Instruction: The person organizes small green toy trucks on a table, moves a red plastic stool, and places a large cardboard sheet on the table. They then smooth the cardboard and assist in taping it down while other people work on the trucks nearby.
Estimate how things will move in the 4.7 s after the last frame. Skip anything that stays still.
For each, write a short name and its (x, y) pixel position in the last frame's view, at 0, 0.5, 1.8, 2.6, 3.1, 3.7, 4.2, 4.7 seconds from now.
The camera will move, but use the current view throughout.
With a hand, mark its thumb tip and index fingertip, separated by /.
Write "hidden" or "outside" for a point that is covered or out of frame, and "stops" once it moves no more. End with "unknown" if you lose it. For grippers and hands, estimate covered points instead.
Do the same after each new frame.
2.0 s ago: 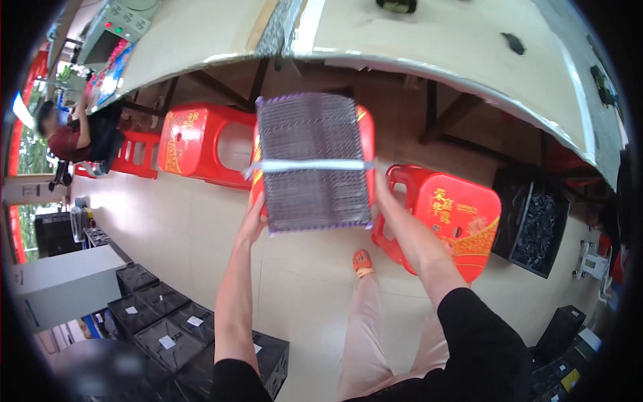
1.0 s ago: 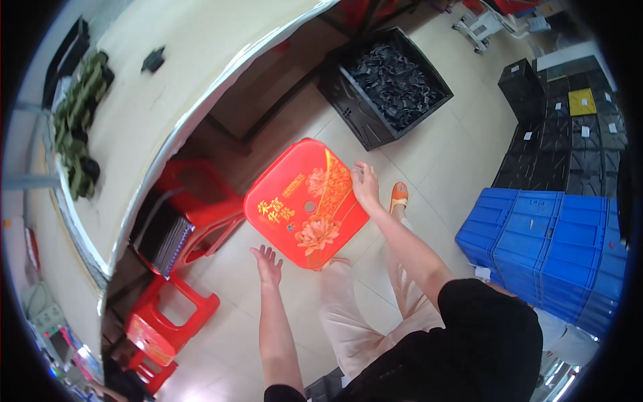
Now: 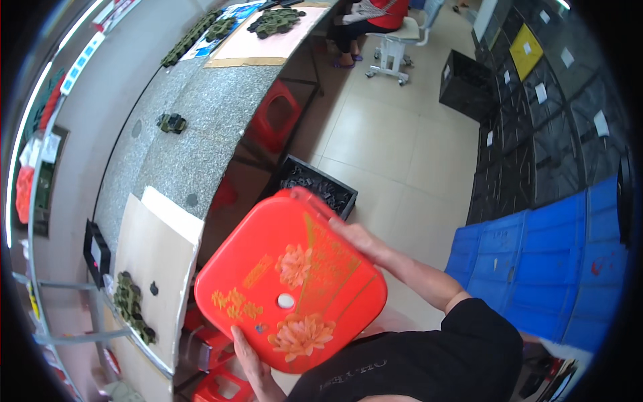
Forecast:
red plastic stool with flower print: (291, 281) (352, 143) (346, 126) stops
black crate of plastic parts: (313, 189) (313, 189) (313, 189) (306, 211) (300, 214) (296, 188) stops
left hand: (232, 328)/(244, 315) (309, 179)/(310, 175) (347, 148)/(335, 156) (305, 262)/(300, 269) (315, 270)/(315, 276) (345, 235)/(344, 238) (367, 165)/(366, 170) (284, 125)/(280, 126)
right hand: (332, 220)/(323, 236) (399, 85)/(387, 104) (353, 107)/(352, 96) (331, 184)/(326, 174) (324, 185)/(317, 174) (336, 144)/(333, 142) (348, 142)/(334, 128) (350, 139)/(337, 128)

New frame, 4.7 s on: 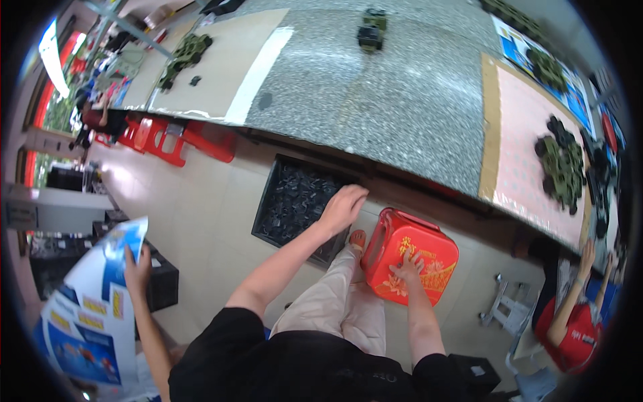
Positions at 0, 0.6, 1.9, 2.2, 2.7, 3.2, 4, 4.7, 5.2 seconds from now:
green toy truck: (372, 31) (372, 31) (468, 299) (472, 306) (472, 309) (476, 318) (472, 297) (467, 249) (471, 247)
large cardboard sheet with blue printed side: (90, 312) (90, 312) (90, 312) (90, 312) (90, 312) (369, 82) outside (355, 91) (368, 100)
left hand: (362, 201)/(364, 195) (378, 48)/(338, 36) (429, 320)/(436, 296) (435, 319)/(444, 301) (408, 192)/(410, 152) (420, 179)/(435, 163) outside (238, 115)/(245, 112) (265, 127)/(276, 142)
right hand: (388, 268)/(410, 249) (405, 268)/(412, 265) (479, 302)/(473, 284) (463, 297)/(474, 280) (465, 302)/(472, 288) (465, 310)/(473, 299) (464, 292)/(474, 278) (454, 256)/(466, 245) (457, 251)/(467, 238)

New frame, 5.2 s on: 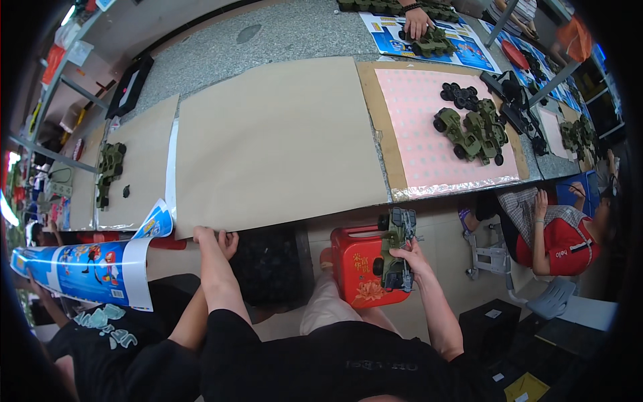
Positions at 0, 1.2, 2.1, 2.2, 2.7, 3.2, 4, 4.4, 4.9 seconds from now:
green toy truck: (397, 249) (406, 271) (406, 266) (405, 266) (406, 261) (411, 283) (408, 281) (412, 279) (414, 275)
left hand: (199, 221)/(214, 227) (366, 98)/(354, 83) (301, 161)/(269, 154) (215, 179)/(185, 191) (270, 184)/(244, 164) (340, 189)/(328, 164) (366, 190)/(358, 166) unknown
right hand: (392, 252)/(399, 235) (404, 271)/(412, 261) (402, 267)/(406, 253) (401, 266)/(403, 251) (403, 264)/(406, 249) (408, 282)/(417, 268) (404, 281)/(411, 268) (409, 280)/(416, 266) (410, 277)/(417, 261)

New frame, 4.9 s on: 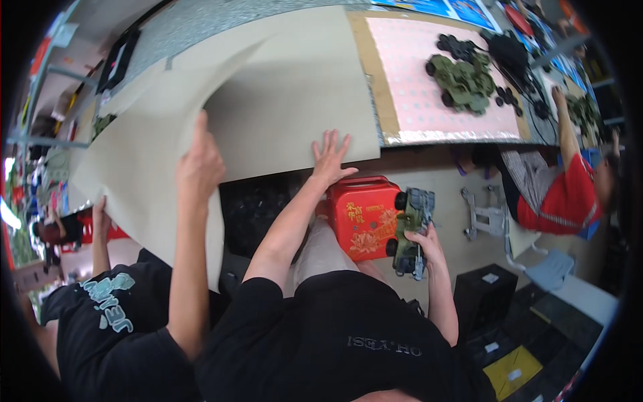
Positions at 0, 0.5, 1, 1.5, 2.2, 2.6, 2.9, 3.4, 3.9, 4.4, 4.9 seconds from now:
green toy truck: (412, 232) (412, 238) (411, 239) (407, 237) (427, 108) (419, 98) stops
large cardboard sheet with blue printed side: (286, 100) (286, 100) (286, 100) (286, 100) (286, 100) (286, 100) (286, 100) (286, 100) (279, 114) (280, 122) (275, 108)
left hand: (354, 168)/(348, 136) (342, 163)/(347, 134) (349, 157)/(351, 132) (272, 136)/(253, 127) unknown
right hand: (408, 234)/(415, 217) (408, 238)/(416, 223) (408, 241)/(416, 225) (403, 240)/(410, 222) (420, 107)/(431, 96) (437, 100)/(444, 100) (360, 119)/(365, 102) (358, 127)/(361, 107) unknown

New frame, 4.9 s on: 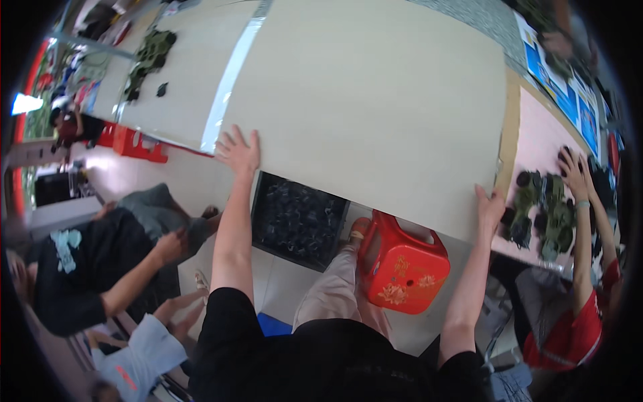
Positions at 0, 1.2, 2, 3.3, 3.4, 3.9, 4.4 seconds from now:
left hand: (255, 134)/(232, 127) (260, 135)/(237, 128) (359, 90)/(341, 65) (356, 92)/(338, 67) (358, 90)/(341, 66) (357, 89)/(340, 65) (351, 85)/(335, 62)
right hand: (479, 188)/(490, 193) (459, 179)/(471, 163) (454, 184)/(470, 169) (459, 51)/(471, 43) (463, 53)/(476, 46) (483, 73)/(498, 75) (486, 95)/(493, 92)

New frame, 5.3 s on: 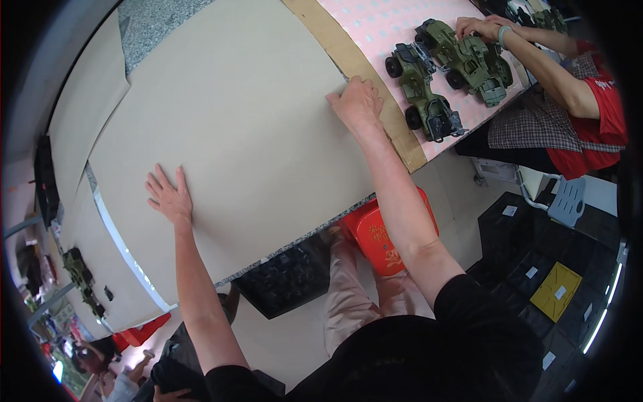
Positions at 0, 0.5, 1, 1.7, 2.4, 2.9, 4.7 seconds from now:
large cardboard sheet with blue printed side: (236, 141) (236, 135) (234, 133) (240, 149) (258, 174) (251, 173) (304, 193)
right hand: (334, 99)/(355, 87) (340, 88)/(349, 84) (347, 92)/(356, 86) (308, 121)/(316, 94) (398, 141)/(412, 133) (399, 137)/(406, 132) (347, 116)/(340, 91)

